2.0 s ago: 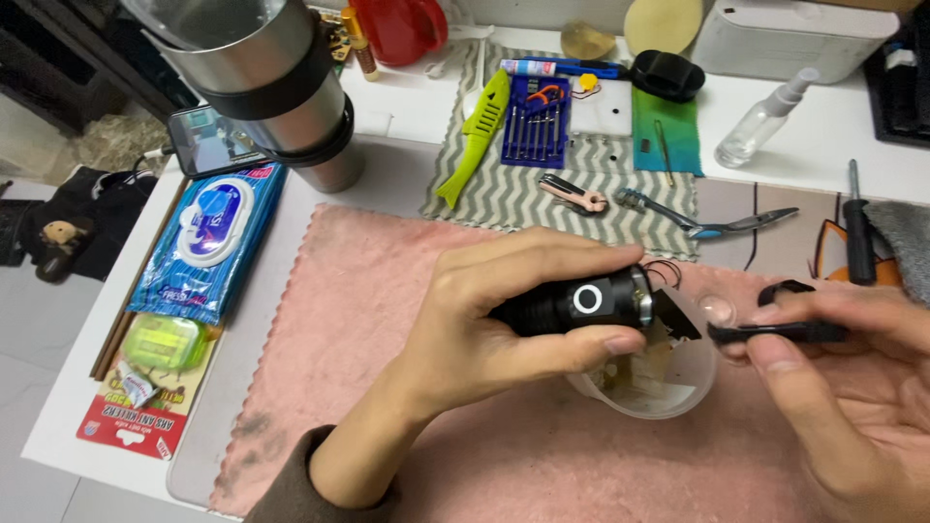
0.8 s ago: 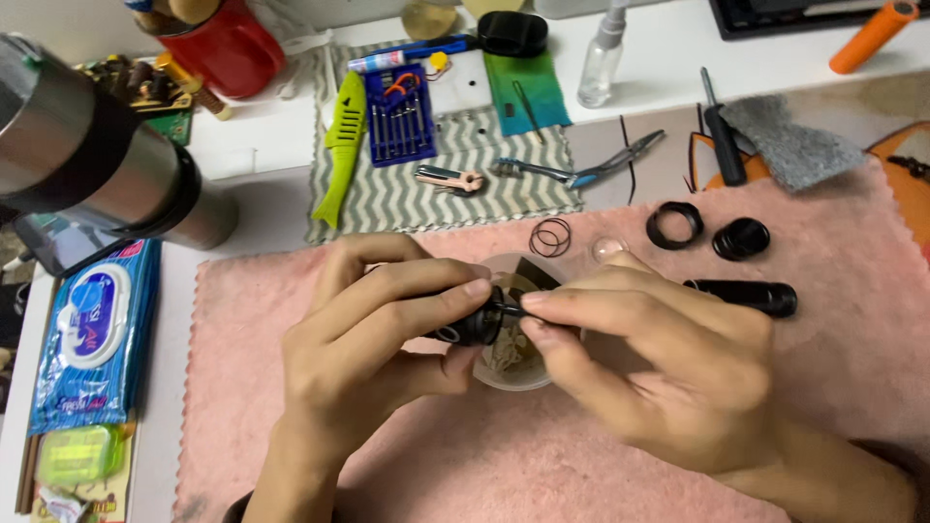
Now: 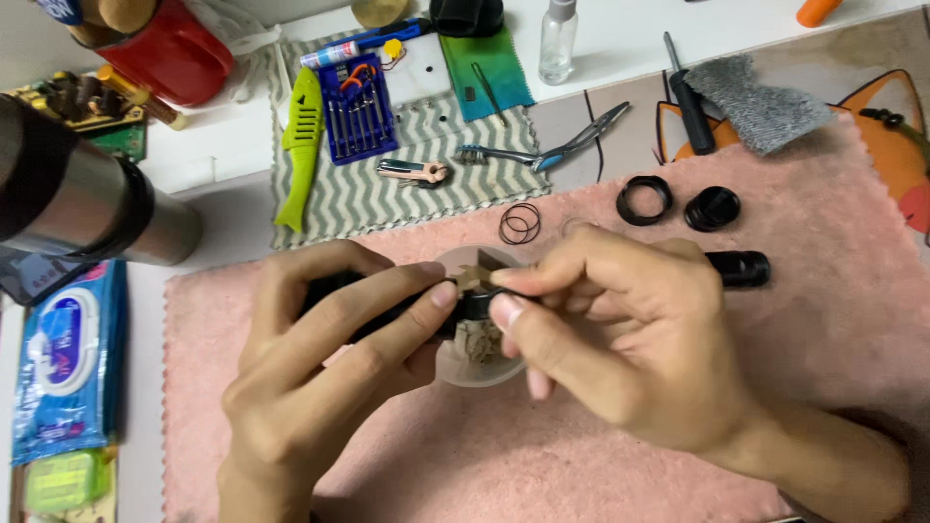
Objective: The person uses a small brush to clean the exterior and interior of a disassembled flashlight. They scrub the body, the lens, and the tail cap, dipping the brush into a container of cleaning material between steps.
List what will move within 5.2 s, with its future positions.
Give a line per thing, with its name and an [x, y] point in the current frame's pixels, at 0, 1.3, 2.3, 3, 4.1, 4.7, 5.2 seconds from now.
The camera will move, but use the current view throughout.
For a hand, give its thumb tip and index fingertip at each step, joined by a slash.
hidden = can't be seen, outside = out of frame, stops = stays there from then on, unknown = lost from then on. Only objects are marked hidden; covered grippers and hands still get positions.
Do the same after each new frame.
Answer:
black flashlight body with ring button: [395, 302] [348, 334] [363, 330] [363, 330] [370, 342] [373, 341] [323, 242]
small black cleaning brush: [516, 298] [505, 289] [505, 316] [500, 288] [514, 323] [530, 307] [552, 240]
left hand: [437, 342]/[444, 289] [417, 355]/[392, 302] [413, 339]/[406, 293] [401, 338]/[400, 291] [416, 353]/[415, 308] [449, 359]/[393, 289] [304, 216]/[332, 211]
right hand: [495, 329]/[489, 322] [508, 311]/[498, 292] [509, 321]/[507, 317] [506, 312]/[505, 295] [507, 325]/[519, 321] [511, 316]/[502, 300] [553, 231]/[560, 225]

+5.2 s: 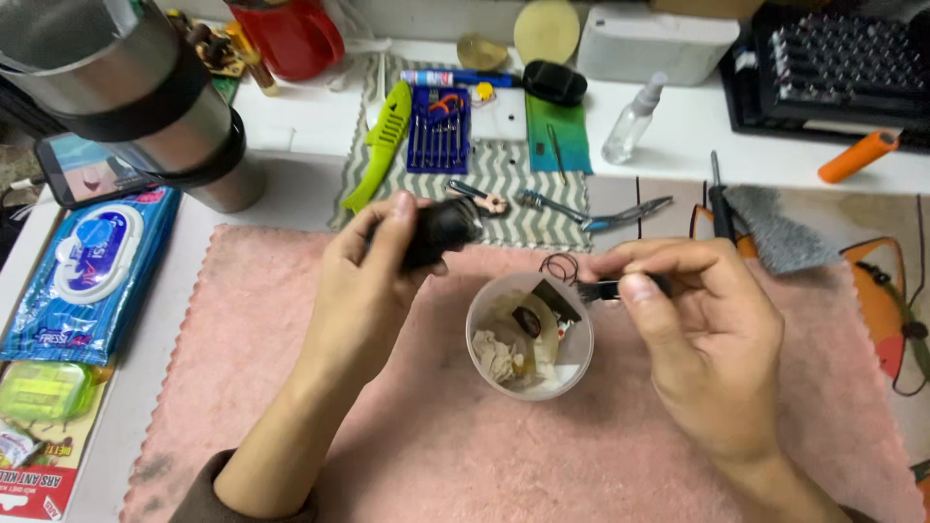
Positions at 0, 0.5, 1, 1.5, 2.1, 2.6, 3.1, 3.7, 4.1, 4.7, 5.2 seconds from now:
black flashlight body with ring button: [433, 232] [456, 215] [486, 252] [485, 243] [505, 246] [704, 225] [681, 217] stops
small black cleaning brush: [625, 288] [650, 272] [642, 269] [631, 261] hidden hidden hidden hidden [620, 324] [628, 317] [637, 328]
black flashlight bezel ring: [676, 283] [676, 283] [676, 283] [676, 283] [676, 283] [676, 283] [676, 283] [639, 274] [559, 325] [542, 333] [542, 306]
left hand: [416, 206]/[431, 209] [451, 233]/[446, 190] [500, 277]/[488, 211] [499, 269]/[478, 221] [499, 277]/[481, 224] [472, 248]/[472, 213] [443, 227]/[457, 210] [433, 273]/[462, 251] [535, 399]/[531, 280] [532, 384]/[529, 294] [520, 360]/[527, 267]
right hand: [629, 280]/[635, 277] [662, 238]/[640, 227] [592, 262]/[591, 232] [572, 246]/[564, 213] [531, 233]/[521, 231] [691, 222]/[709, 199] [683, 257]/[717, 264] [631, 315]/[648, 248] [577, 375]/[568, 282] [553, 385]/[568, 292] [546, 346]/[566, 276]

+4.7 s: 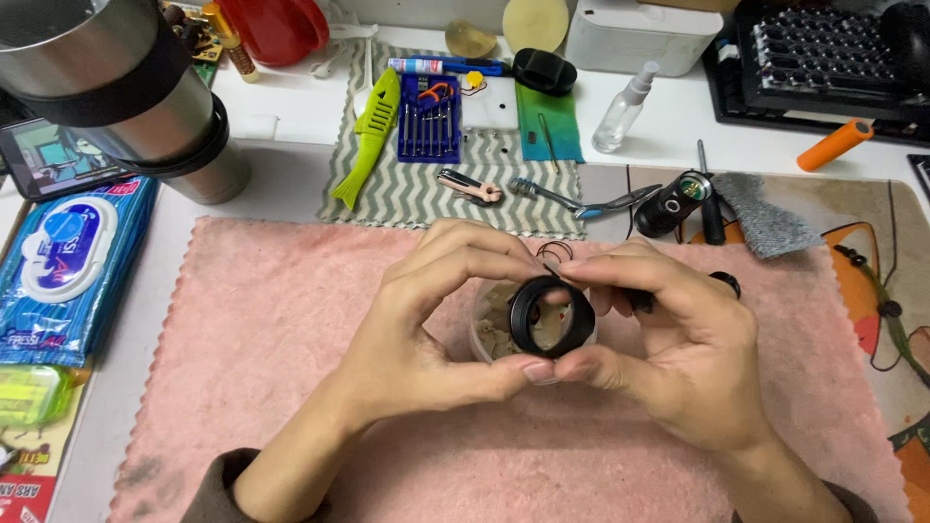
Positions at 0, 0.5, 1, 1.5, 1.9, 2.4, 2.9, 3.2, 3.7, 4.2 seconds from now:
small black cleaning brush: [636, 298] [646, 309] [644, 281] [650, 259] [632, 277] [564, 330] [571, 309] [557, 319] [585, 305] [585, 310]
black flashlight bezel ring: [551, 317] [550, 290] [514, 274] [499, 274] [508, 296] [516, 291] [532, 300] [530, 299] [545, 312] [548, 291]
left hand: [546, 367]/[540, 277] [534, 343]/[538, 249] [524, 327]/[508, 210] [514, 334]/[492, 241] [532, 360]/[511, 269] [534, 350]/[528, 251] [545, 362]/[541, 262] [541, 360]/[539, 263] [547, 360]/[553, 277] [545, 338]/[543, 250]
right hand: [563, 368]/[575, 275] [553, 330]/[574, 259] [623, 324]/[644, 227] [639, 274]/[662, 161] [617, 286]/[622, 256] [569, 329]/[551, 304] [566, 301]/[571, 288] [548, 315]/[552, 306] [576, 285]/[576, 283] [583, 284]/[580, 296]

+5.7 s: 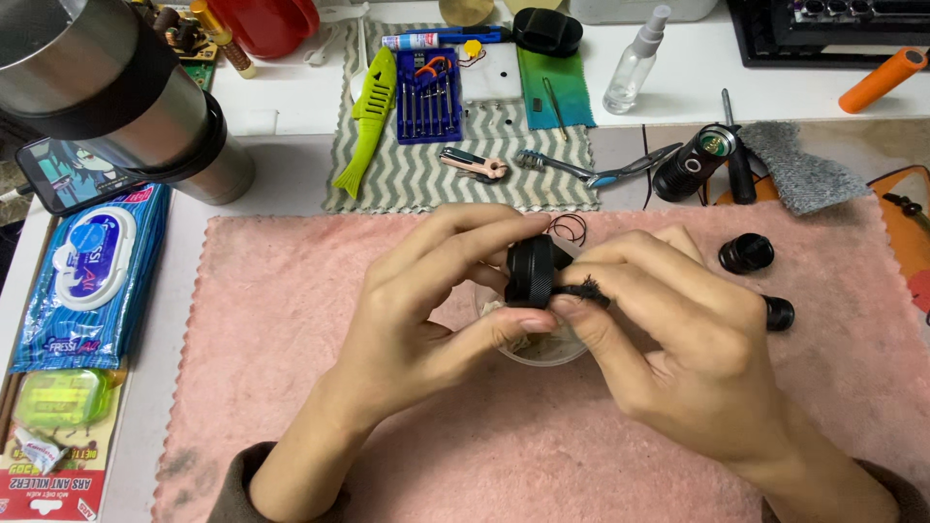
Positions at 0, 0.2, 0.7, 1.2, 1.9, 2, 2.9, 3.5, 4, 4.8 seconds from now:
small black cleaning brush: [573, 291] [575, 282] [575, 303] [582, 305] [580, 308] [581, 306] [585, 292] [570, 305] [575, 313] [585, 291]
left hand: [549, 322]/[542, 221] [552, 324]/[550, 237] [553, 337]/[547, 248] [548, 322]/[543, 224] [549, 318]/[558, 241] [545, 311]/[559, 249] [544, 320]/[549, 243] [544, 316]/[543, 237] [522, 295]/[543, 234] [528, 298]/[553, 215]
right hand: [559, 289]/[565, 282] [585, 265]/[577, 267] [564, 295]/[566, 302] [567, 292]/[576, 286] [563, 289]/[574, 294] [563, 305]/[573, 297] [558, 301]/[571, 297] [556, 296]/[569, 289] [572, 299]/[571, 278] [568, 286]/[570, 283]

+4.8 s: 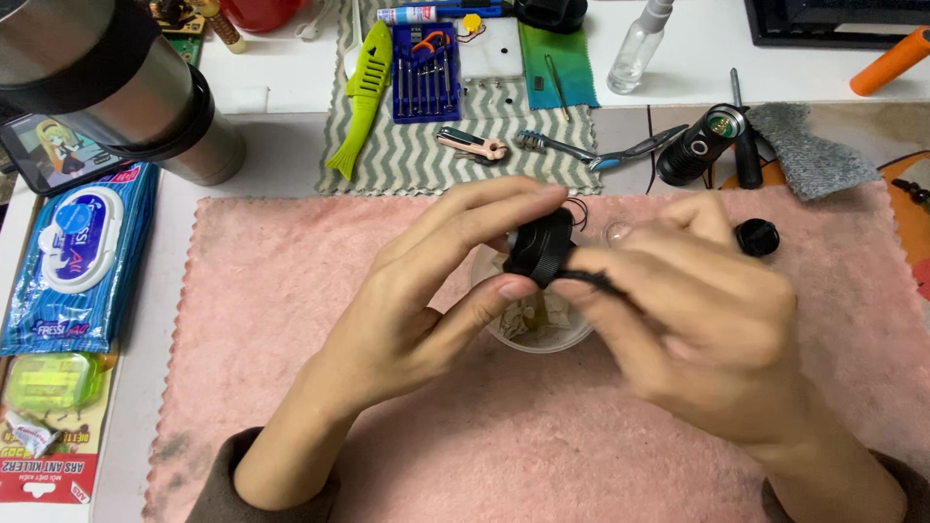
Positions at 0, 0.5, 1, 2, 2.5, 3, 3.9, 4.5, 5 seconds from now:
small black cleaning brush: [586, 278] [579, 274] [586, 266] [601, 263] [601, 265] [598, 256] [594, 279] [599, 264] [593, 265]
black flashlight bezel ring: [539, 247] [536, 256] [537, 265] [538, 276] [542, 272] [545, 285] [523, 287] [530, 279] [519, 274]
left hand: [527, 285]/[554, 197] [547, 314]/[552, 261] [540, 305]/[556, 231] [549, 325]/[557, 238] [555, 333]/[546, 275] [543, 328]/[545, 229] [549, 333]/[543, 239] [539, 321]/[538, 234] [538, 314]/[544, 226]
right hand: [568, 272]/[571, 269] [575, 272]/[566, 251] [583, 260]/[576, 262] [573, 271]/[580, 271] [575, 276]/[575, 278] [581, 267]/[600, 297] [577, 277]/[589, 278] [567, 271]/[576, 268] [563, 278]/[572, 279]

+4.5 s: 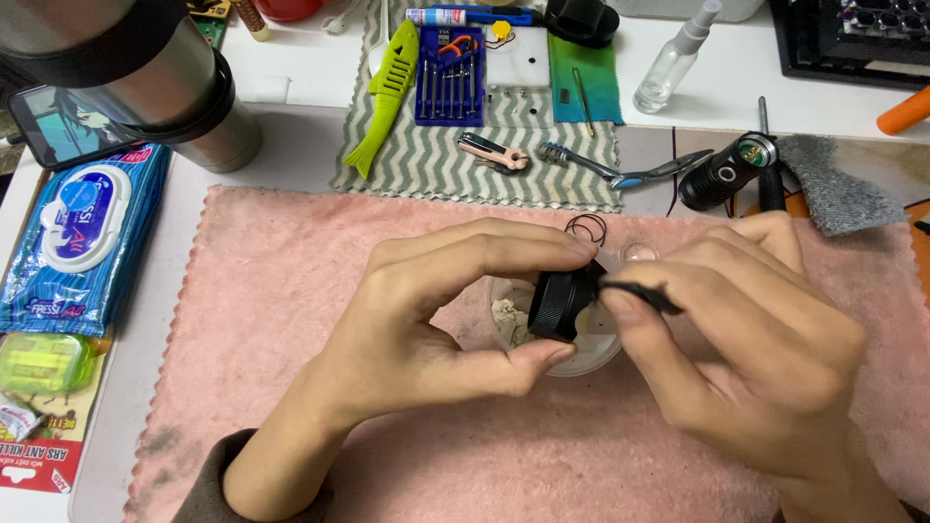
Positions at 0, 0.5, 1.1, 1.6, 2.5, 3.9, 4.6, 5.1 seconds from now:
small black cleaning brush: [634, 291] [627, 292] [616, 310] [619, 303] [657, 260] [616, 322] [664, 288] [668, 274]
black flashlight bezel ring: [562, 302] [553, 296] [538, 311] [551, 304] [576, 304] [542, 303] [571, 288] [573, 297]
left hand: [568, 347]/[576, 255] [570, 341]/[584, 247] [576, 355]/[590, 288] [565, 335]/[585, 268] [576, 358]/[586, 261] [581, 365]/[578, 271] [584, 351]/[584, 230] [574, 349]/[575, 195]
right hand: [598, 295]/[607, 292] [594, 302]/[603, 304] [590, 322]/[601, 302] [608, 297]/[609, 280] [654, 256]/[648, 258] [613, 322]/[598, 297] [650, 279]/[639, 277] [650, 276]/[640, 273]

